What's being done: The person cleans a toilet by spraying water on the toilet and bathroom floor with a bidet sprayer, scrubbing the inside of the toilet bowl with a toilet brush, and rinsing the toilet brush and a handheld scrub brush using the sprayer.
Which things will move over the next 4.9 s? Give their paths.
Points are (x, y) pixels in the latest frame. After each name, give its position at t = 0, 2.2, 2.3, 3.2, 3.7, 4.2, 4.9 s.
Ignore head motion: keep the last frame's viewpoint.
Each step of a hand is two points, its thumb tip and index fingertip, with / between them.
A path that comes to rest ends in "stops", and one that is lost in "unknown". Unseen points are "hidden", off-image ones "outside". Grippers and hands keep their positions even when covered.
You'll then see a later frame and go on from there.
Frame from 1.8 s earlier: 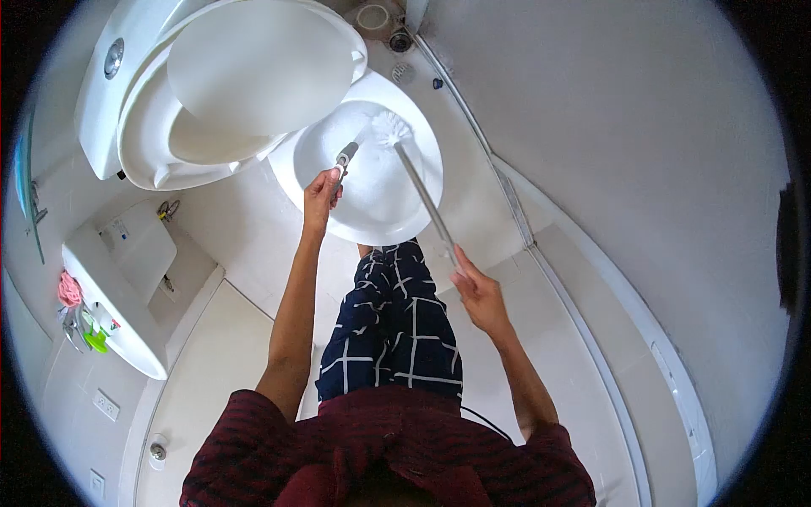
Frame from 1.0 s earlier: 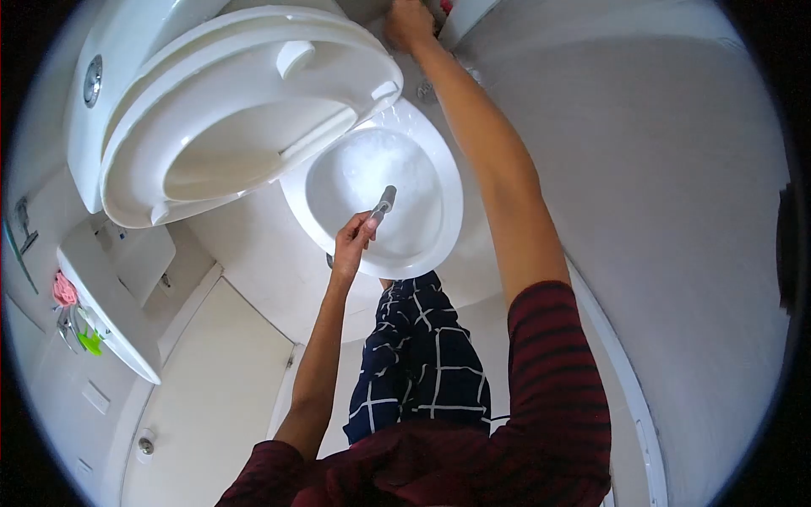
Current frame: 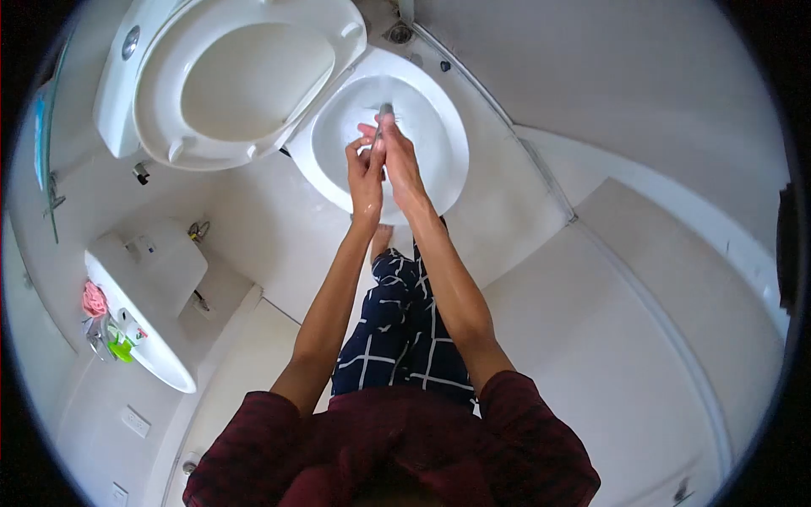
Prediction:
metal bidet sprayer with black hose: (383, 124) hidden (325, 369) (440, 389) (391, 375) (205, 442) hidden
white toilet seat: (251, 81) hidden (222, 175) (403, 142) (401, 123) stops
white toilet lid: (248, 76) (248, 76) (248, 76) (248, 76) (248, 76) (233, 42) (235, 43)

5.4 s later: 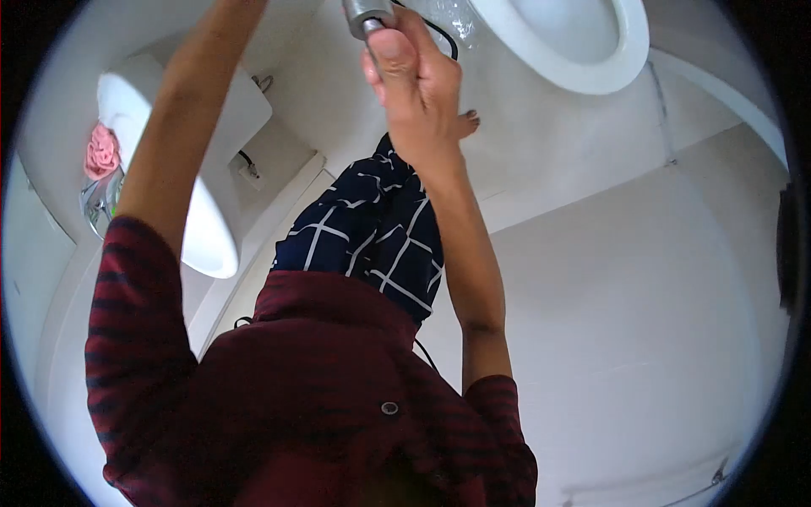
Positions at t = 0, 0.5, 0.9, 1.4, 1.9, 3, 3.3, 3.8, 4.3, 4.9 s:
metal bidet sprayer with black hose: (373, 49) (418, 66) (577, 276) (585, 294) (523, 279) (509, 184) (515, 170) (534, 196) (547, 251) (545, 186)
blue and white scrub brush: (176, 205) (176, 205) (176, 205) (176, 205) (176, 205) (176, 205) (184, 146) (174, 219) (546, 206) (520, 212)

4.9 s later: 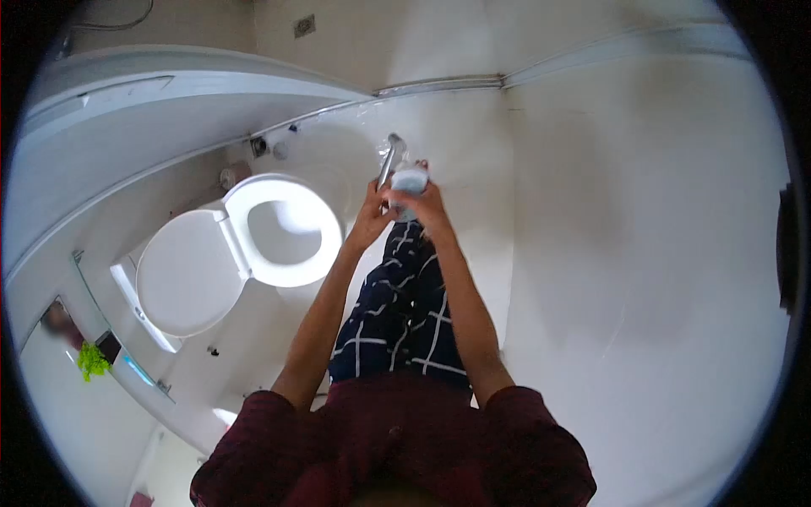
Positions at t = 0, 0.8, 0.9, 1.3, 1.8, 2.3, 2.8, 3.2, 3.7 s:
metal bidet sprayer with black hose: (389, 162) (404, 191) (373, 215) (279, 152) (335, 152) (332, 161) (327, 167) (313, 167) (325, 161)
blue and white scrub brush: (408, 190) (477, 199) (491, 192) (505, 179) (448, 129) (451, 151) (436, 116) (395, 97) (474, 148)
left hand: (397, 214)/(392, 179) (397, 201)/(395, 199) (367, 221)/(365, 211) (272, 156)/(286, 167) (328, 146)/(343, 160) (325, 158)/(338, 170) (320, 163)/(335, 173) (304, 164)/(322, 171) (330, 177)/(317, 158)
right hand: (394, 193)/(414, 168) (476, 184)/(480, 176) (490, 175)/(490, 172) (503, 159)/(497, 162) (453, 107)/(449, 114) (452, 130)/(448, 137) (433, 100)/(441, 98) (383, 89)/(402, 75) (469, 133)/(484, 132)

